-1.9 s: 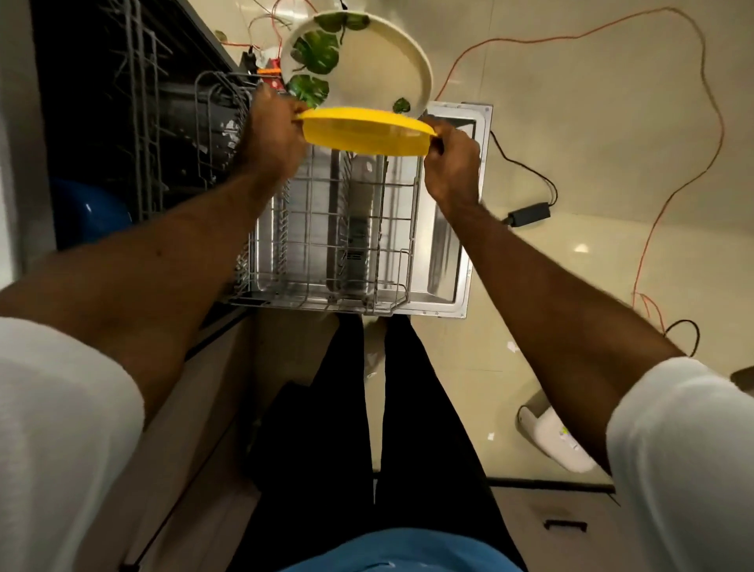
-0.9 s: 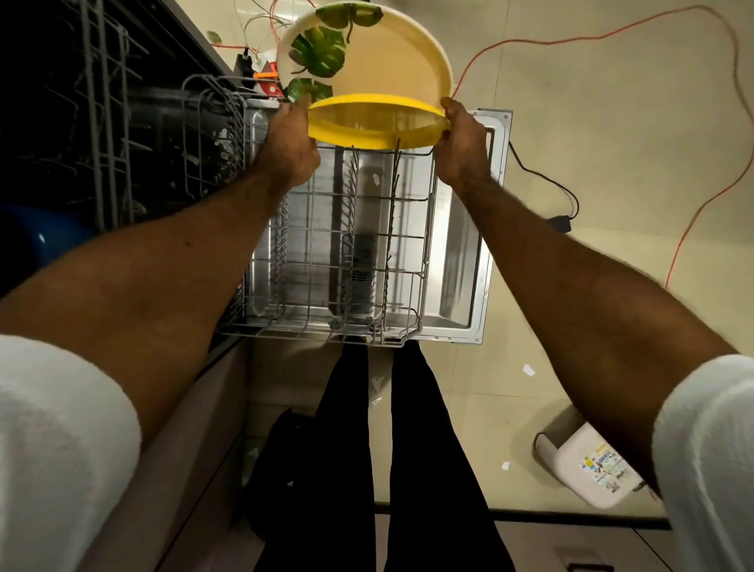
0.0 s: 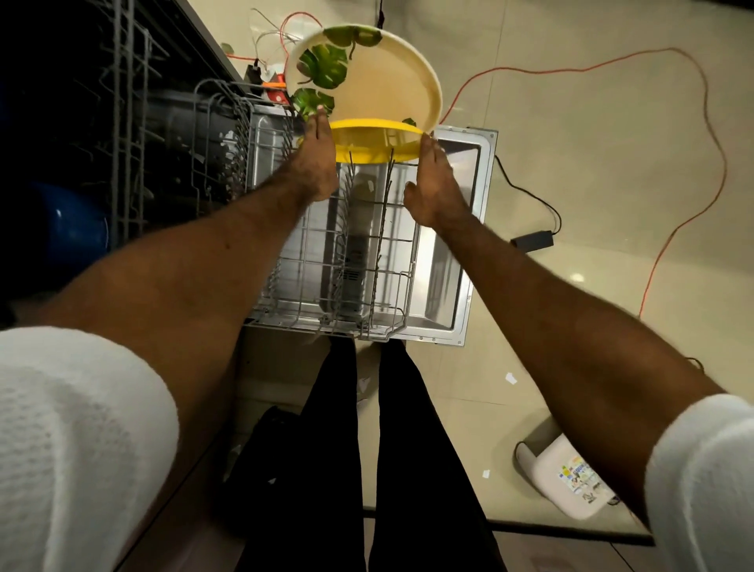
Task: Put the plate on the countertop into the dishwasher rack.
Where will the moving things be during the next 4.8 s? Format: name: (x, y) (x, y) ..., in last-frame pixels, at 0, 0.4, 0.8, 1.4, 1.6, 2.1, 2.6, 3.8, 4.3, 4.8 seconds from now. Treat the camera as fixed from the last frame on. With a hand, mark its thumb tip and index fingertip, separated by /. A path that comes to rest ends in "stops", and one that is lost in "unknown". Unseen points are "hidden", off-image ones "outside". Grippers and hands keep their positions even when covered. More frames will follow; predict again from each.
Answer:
left hand: (329, 175)/(316, 106) (339, 218)/(336, 137) (317, 293)/(267, 199) outside outside outside outside outside outside outside
right hand: (412, 195)/(429, 139) (392, 209)/(403, 141) (335, 279)/(330, 179) outside outside outside outside unknown

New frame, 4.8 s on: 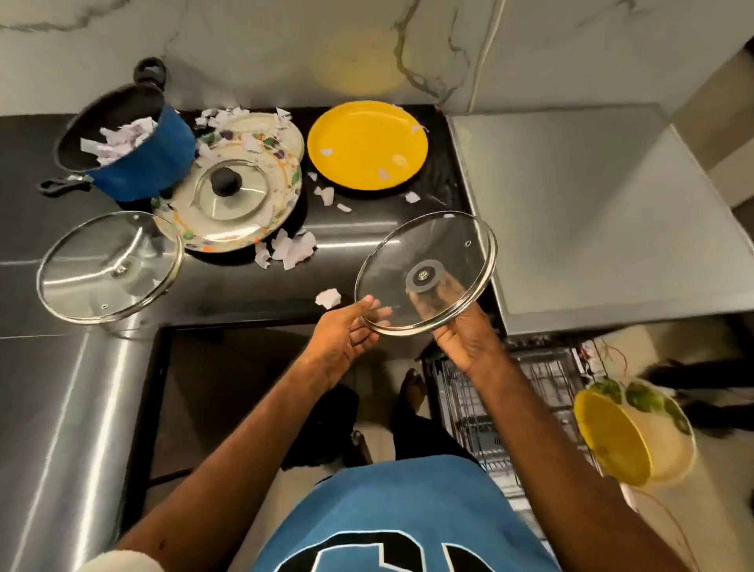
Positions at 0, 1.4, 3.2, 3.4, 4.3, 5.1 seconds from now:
glass lid with black knob: (425, 274) (579, 437) (500, 345) (512, 344) hidden hidden
left hand: (372, 299)/(380, 305) (614, 486)/(592, 462) (501, 363)/(505, 348) (517, 377)/(521, 353) (514, 388)/(501, 341) (329, 366)/(305, 323)
right hand: (434, 282)/(425, 274) (606, 442)/(587, 438) (546, 372)/(535, 372) (554, 375)/(549, 372) (556, 359)/(554, 330) (385, 326)/(387, 297)

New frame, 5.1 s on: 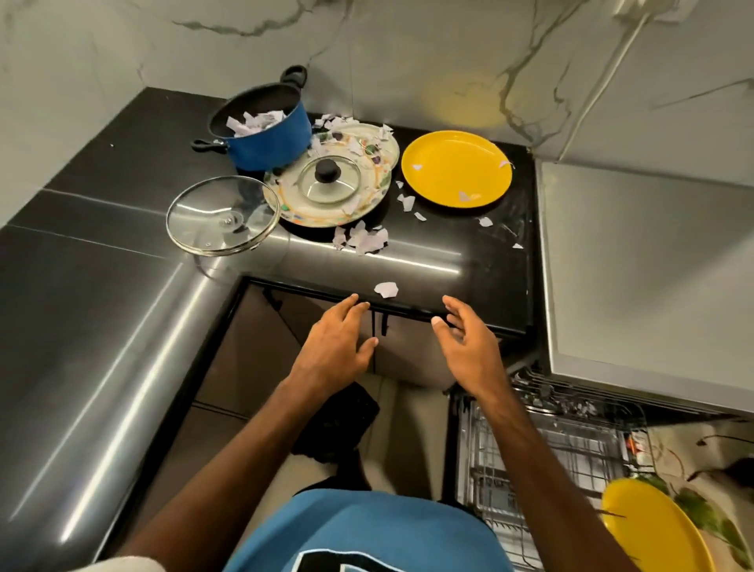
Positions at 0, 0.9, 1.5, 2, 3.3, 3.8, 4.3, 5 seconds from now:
yellow plate: (456, 169) (456, 169) (454, 176) (448, 185) (412, 171) (402, 165) (413, 210) (497, 343)
left hand: (377, 338)/(365, 296) (419, 243)/(413, 223) (452, 205)/(436, 207) (415, 177)/(420, 190) (383, 139)/(384, 173) (371, 140)/(378, 168) (359, 168)/(359, 204) (451, 287)/(451, 303)
right hand: (436, 319)/(444, 296) (462, 216)/(466, 220) (477, 195)/(467, 204) (481, 181)/(481, 213) (480, 211)/(472, 209) (468, 218)/(471, 173) (480, 204)/(476, 201) (575, 383)/(568, 379)

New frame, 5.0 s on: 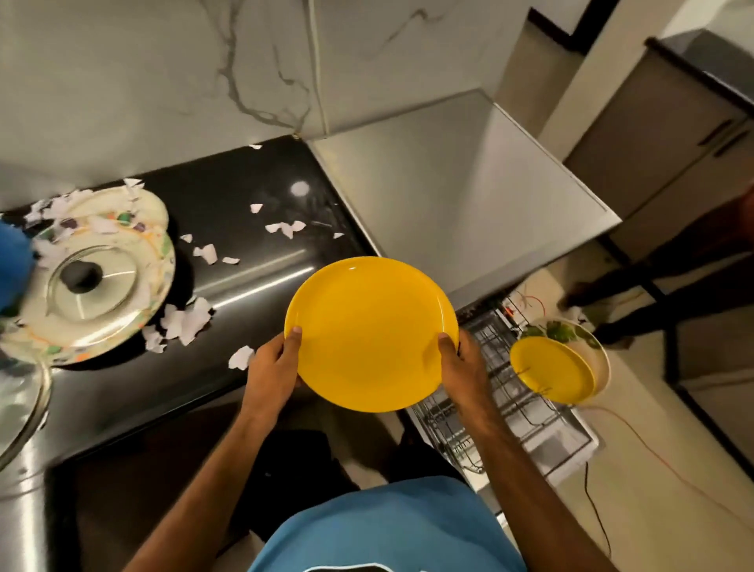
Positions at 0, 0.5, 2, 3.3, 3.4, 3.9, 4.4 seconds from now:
yellow plate: (371, 334) (507, 340) (546, 383) (552, 375) (549, 376) (547, 374) (541, 369)
left hand: (297, 327)/(308, 336) (475, 324)/(462, 328) (547, 350)/(552, 352) (546, 346)/(553, 344) (541, 348)/(548, 345) (539, 361)/(550, 338) (568, 379)/(578, 351)
right hand: (442, 334)/(436, 333) (592, 390)/(590, 386) (591, 405)/(592, 398) (595, 399)/(599, 386) (591, 403)/(595, 389) (577, 393)/(593, 384) (592, 393)/(606, 382)

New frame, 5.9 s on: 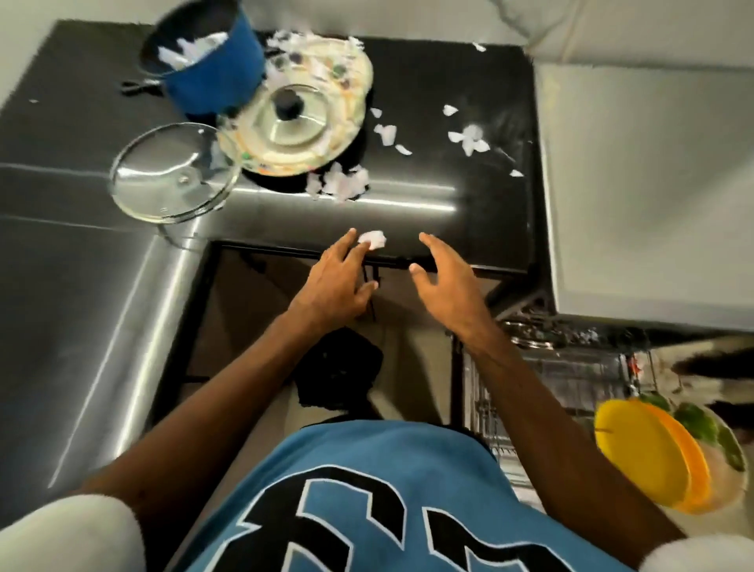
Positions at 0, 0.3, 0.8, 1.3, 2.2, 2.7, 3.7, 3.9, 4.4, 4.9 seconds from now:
glass lid with black knob: (176, 172) (176, 172) (176, 172) (181, 175) (294, 220) (458, 311) (683, 451) (678, 445) (663, 408) (650, 368)
left hand: (377, 285)/(365, 239) (316, 271)/(299, 232) (235, 195)/(234, 219) (206, 202)/(194, 204) (241, 264)/(256, 258) (387, 326)/(410, 326) (713, 541)/(723, 489) (667, 483)/(698, 466) (660, 416)/(652, 417) (645, 370)/(643, 367)
right hand: (414, 266)/(423, 234) (349, 245)/(354, 214) (305, 196)/(306, 170) (289, 177)/(281, 163) (350, 204)/(337, 203) (520, 329)/(513, 314) (750, 498)/(728, 496) (734, 474)/(723, 483) (705, 404)/(679, 412) (668, 387)/(666, 391)

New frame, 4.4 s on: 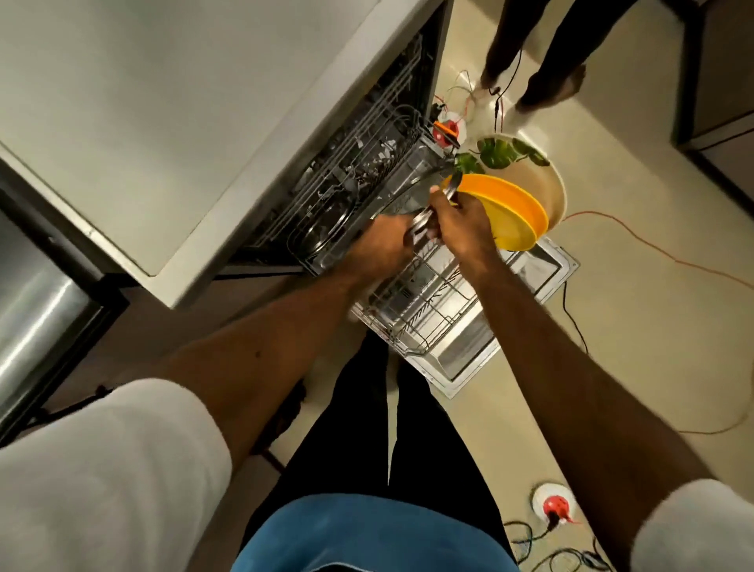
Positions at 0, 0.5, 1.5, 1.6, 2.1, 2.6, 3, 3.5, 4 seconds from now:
glass lid with black knob: (422, 215) (414, 155) (380, 159) (377, 157) (375, 164) (375, 164) (375, 164) (375, 164) hidden
left hand: (416, 236)/(413, 244) (403, 171)/(404, 166) (394, 168)/(382, 158) (395, 180)/(387, 149) (395, 235)/(386, 187) (222, 383)/(160, 321) (13, 526)/outside outside outside
right hand: (434, 184)/(433, 206) (425, 172)/(436, 170) (411, 180)/(415, 176) (413, 180)/(416, 172) (435, 221)/(448, 183) (297, 303)/(300, 235) (57, 430)/(41, 351) outside outside

